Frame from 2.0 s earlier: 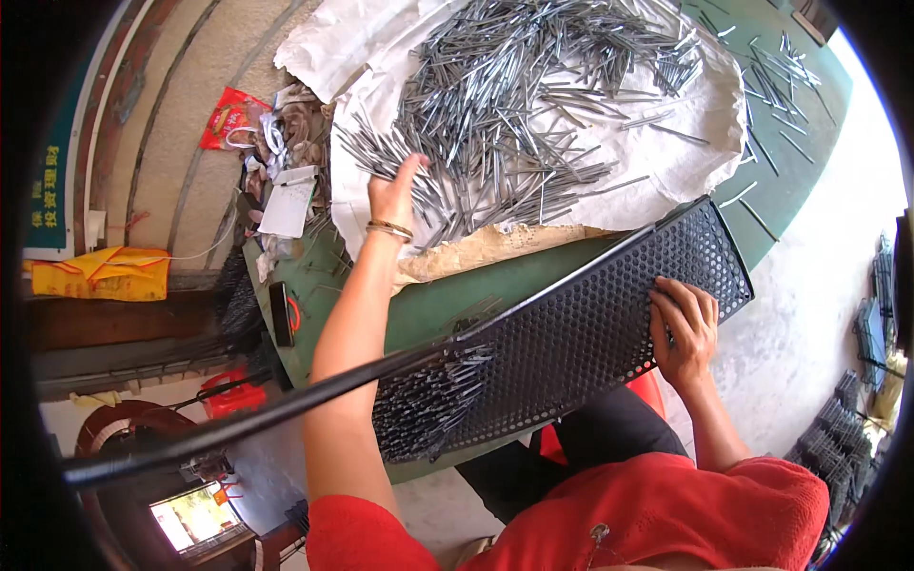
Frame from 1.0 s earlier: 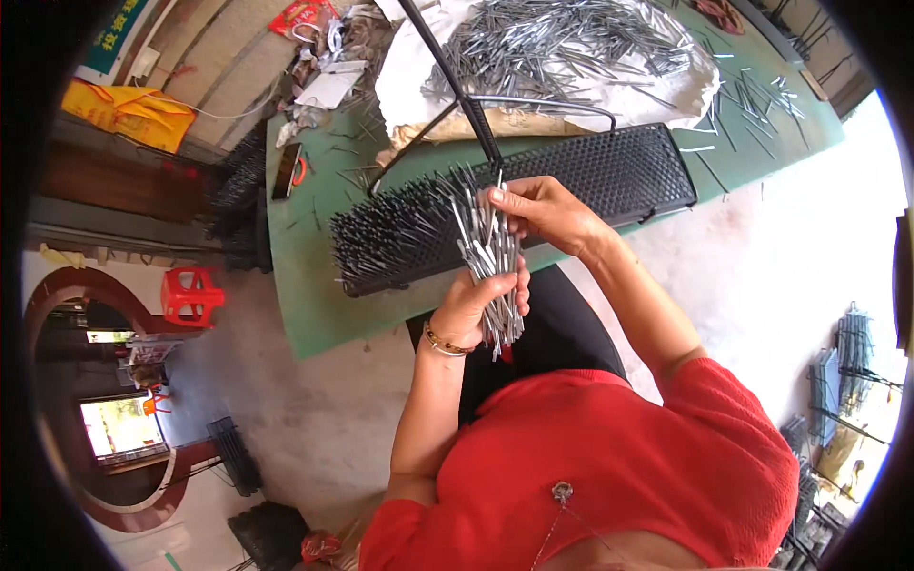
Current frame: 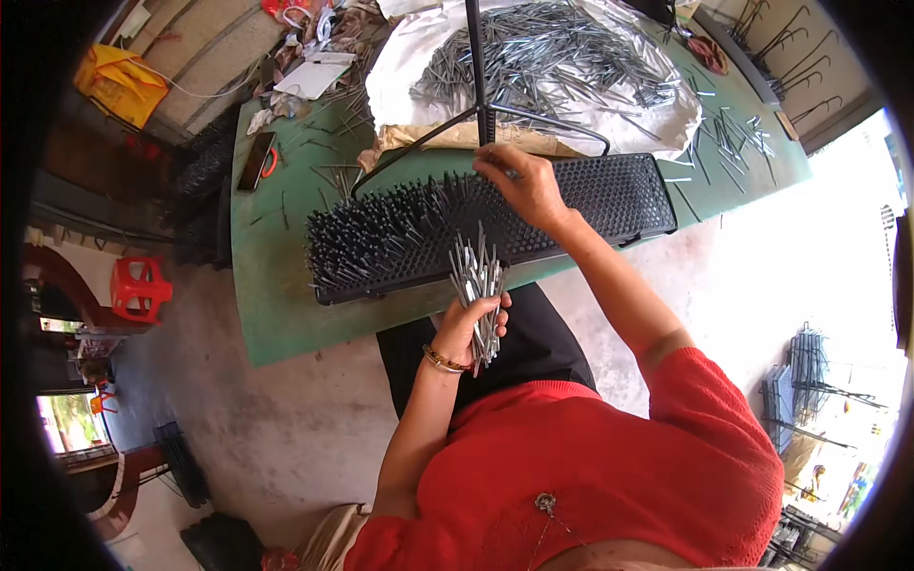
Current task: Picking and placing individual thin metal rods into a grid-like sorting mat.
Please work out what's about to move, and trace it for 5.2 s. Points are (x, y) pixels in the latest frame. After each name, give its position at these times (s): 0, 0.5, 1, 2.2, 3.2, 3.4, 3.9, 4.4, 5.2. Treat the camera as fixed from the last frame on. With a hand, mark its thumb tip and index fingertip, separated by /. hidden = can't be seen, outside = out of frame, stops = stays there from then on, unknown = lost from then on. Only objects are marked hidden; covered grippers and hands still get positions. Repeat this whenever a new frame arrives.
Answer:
small pinch of thin metal rods: hidden hidden hidden hidden (495, 224) (501, 185) hidden hidden hidden
right hand: (482, 169)/(483, 152) (477, 168)/(476, 156) (467, 181)/(457, 158) (467, 170)/(469, 156) (497, 207)/(495, 210) (517, 158)/(513, 158) (490, 165)/(488, 154) (489, 169)/(489, 152) (493, 173)/(492, 160)

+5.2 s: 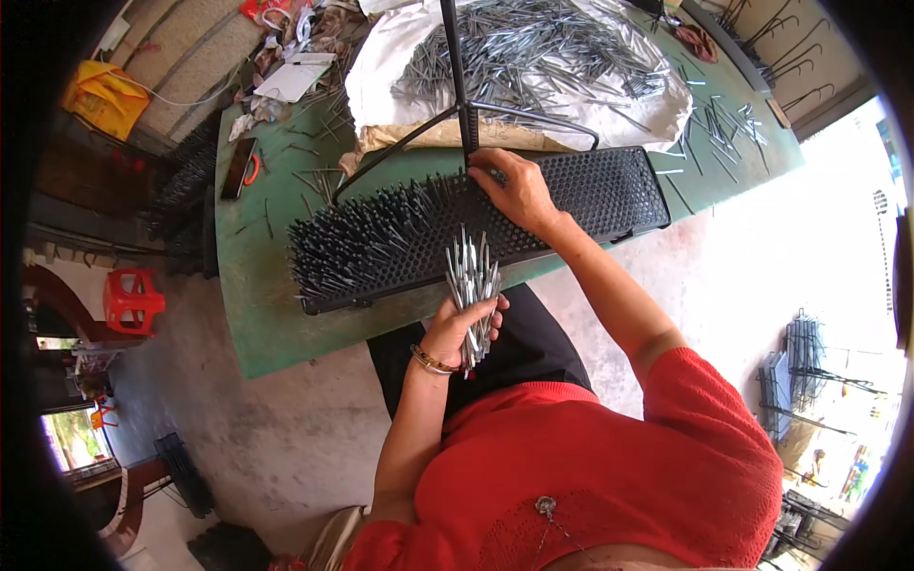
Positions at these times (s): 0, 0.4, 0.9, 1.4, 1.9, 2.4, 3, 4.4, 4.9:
bundle of thin metal rods: (473, 288) (474, 285) (477, 290) (477, 286) (488, 286) (483, 288) (474, 279) (488, 291) (491, 292)
left hand: (491, 303)/(498, 286) (495, 303)/(500, 293) (496, 300)/(501, 295) (497, 302)/(503, 281) (508, 311)/(511, 298) (501, 298)/(508, 282) (496, 290)/(502, 283) (511, 299)/(516, 285) (512, 299)/(518, 286)
right hand: (477, 172)/(476, 159) (470, 203)/(471, 197) (479, 163)/(478, 147) (462, 182)/(457, 167) (469, 238)/(468, 234) (477, 160)/(473, 152) (480, 224)/(486, 231) (488, 167)/(485, 150) (488, 172)/(486, 154)

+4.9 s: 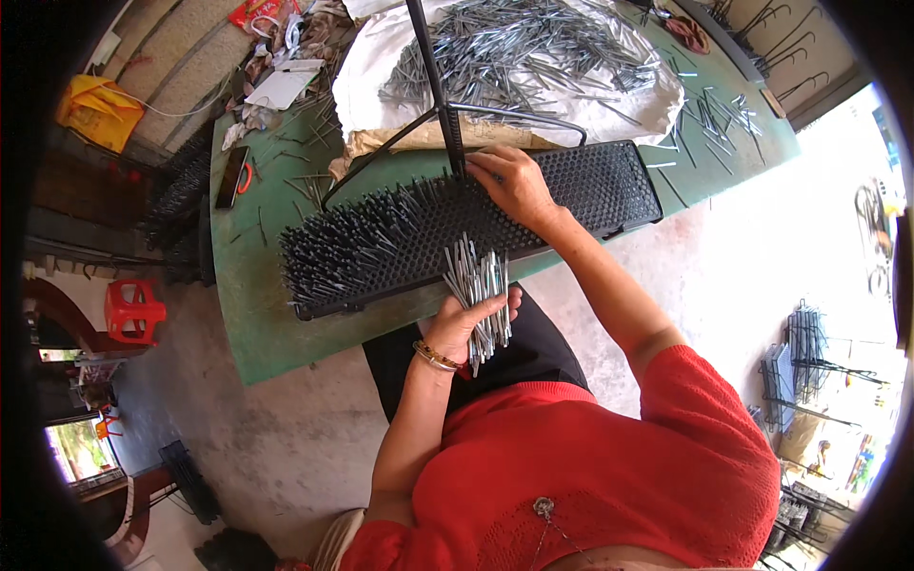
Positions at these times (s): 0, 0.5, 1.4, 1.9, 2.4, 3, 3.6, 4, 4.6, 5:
left hand: (501, 300)/(507, 286) (498, 285)/(501, 269) (506, 294)/(508, 278) (506, 295)/(510, 279) (506, 293)/(510, 277) (507, 290)/(514, 275) (509, 291)/(515, 278) (509, 291)/(518, 281) (497, 281)/(503, 263) (491, 281)/(496, 269)
right hand: (473, 173)/(470, 155) (484, 239)/(483, 237) (501, 141)/(503, 132) (502, 143)/(503, 132) (494, 156)/(492, 145) (490, 167)/(485, 151) (489, 166)/(481, 151) (500, 152)/(495, 135) (489, 247)/(491, 244) (494, 176)/(490, 173)

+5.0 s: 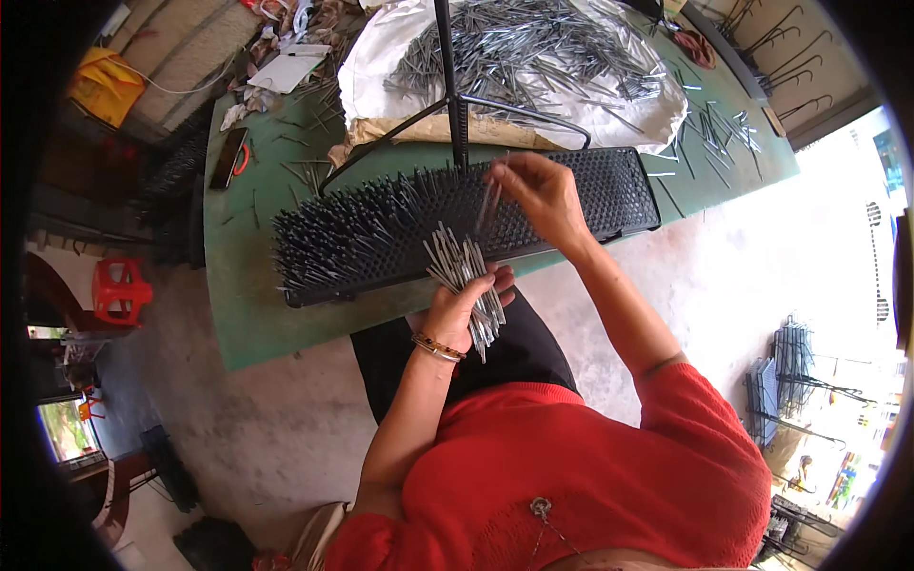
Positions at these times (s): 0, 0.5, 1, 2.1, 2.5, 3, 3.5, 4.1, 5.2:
small pinch of thin metal rods: (490, 200) (469, 163) hidden hidden hidden hidden hidden hidden hidden
small pinch of thin metal rods: hidden hidden hidden (494, 178) (489, 157) (487, 160) (486, 161) hidden hidden
left hand: (488, 278)/(494, 266) (492, 284)/(499, 275) (491, 284)/(498, 277) (490, 278)/(498, 268) (493, 285)/(501, 274) (481, 285)/(489, 279) (486, 294)/(494, 280) (489, 292)/(493, 299) (487, 294)/(492, 298)
right hand: (499, 172)/(495, 168) (479, 148)/(480, 139) (467, 172)/(461, 154) (499, 165)/(499, 156) (495, 145)/(495, 136) (495, 143)/(498, 132) (493, 149)/(496, 138) (487, 165)/(483, 146) (476, 166)/(473, 175)

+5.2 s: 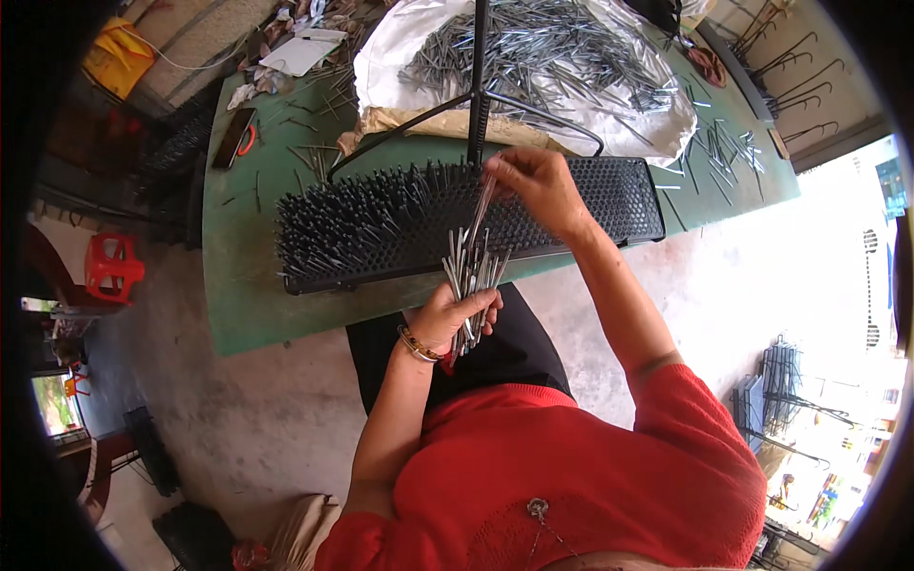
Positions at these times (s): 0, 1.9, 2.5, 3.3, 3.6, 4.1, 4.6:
right hand: (491, 164)/(486, 173) (465, 163)/(464, 155) (471, 156)/(473, 148) (465, 159)/(466, 147) (460, 167)/(459, 153) (470, 171)/(459, 151) (478, 177)/(436, 146)

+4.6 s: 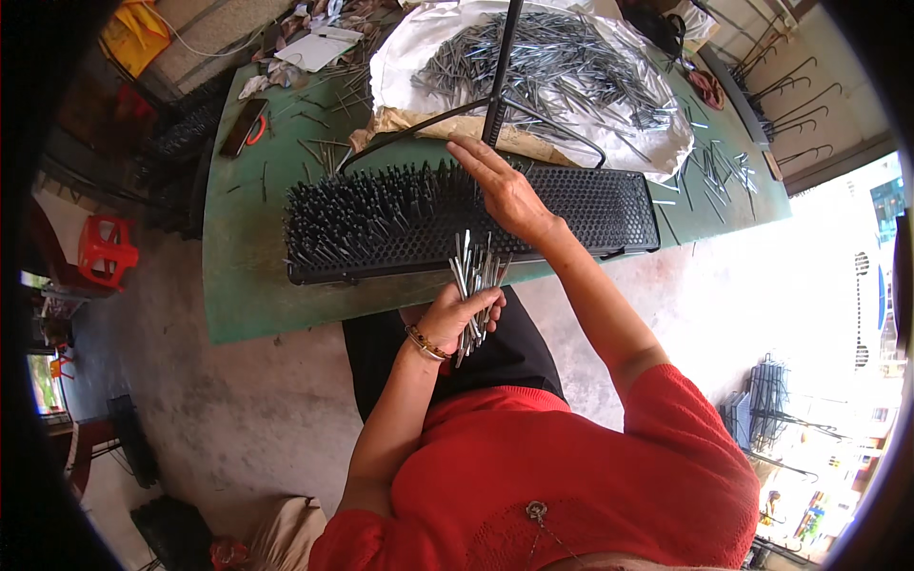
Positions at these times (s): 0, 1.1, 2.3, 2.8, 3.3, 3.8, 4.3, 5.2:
left hand: (496, 291)/(500, 290) (484, 269)/(491, 264) (489, 284)/(493, 274) (491, 285)/(497, 275) (497, 298)/(504, 285) (483, 286)/(493, 273) stops
right hand: (488, 180)/(451, 146) (503, 205)/(499, 213) (487, 177)/(485, 166) (495, 176)/(496, 166) (462, 240)/(462, 240) (468, 160)/(471, 155) (453, 176)/(451, 165) (444, 175)/(444, 166)

